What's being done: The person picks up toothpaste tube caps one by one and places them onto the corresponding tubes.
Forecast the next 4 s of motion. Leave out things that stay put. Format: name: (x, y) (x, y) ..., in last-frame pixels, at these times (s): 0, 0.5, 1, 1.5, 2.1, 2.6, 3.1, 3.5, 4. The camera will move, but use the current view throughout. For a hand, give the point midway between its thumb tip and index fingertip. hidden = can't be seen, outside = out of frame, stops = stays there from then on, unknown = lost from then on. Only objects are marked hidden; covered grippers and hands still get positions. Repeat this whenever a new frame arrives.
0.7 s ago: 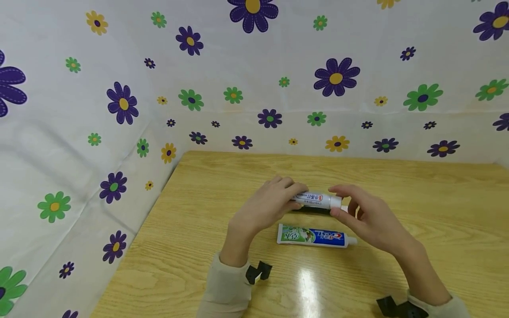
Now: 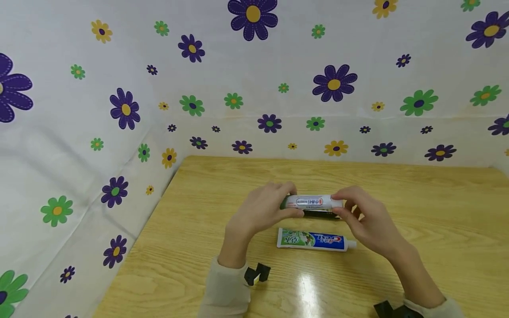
white and green toothpaste tube with white cap: (305, 201) (308, 197) (310, 197) (319, 192) (324, 191) (326, 190) (323, 186) (321, 181) (320, 182)
left hand: (289, 203) (278, 197) (274, 197) (284, 193) (295, 191) (292, 190) (289, 185) stops
right hand: (320, 201) (328, 192) (330, 195) (339, 189) (345, 183) (348, 182) (343, 180) (341, 174) (334, 183)

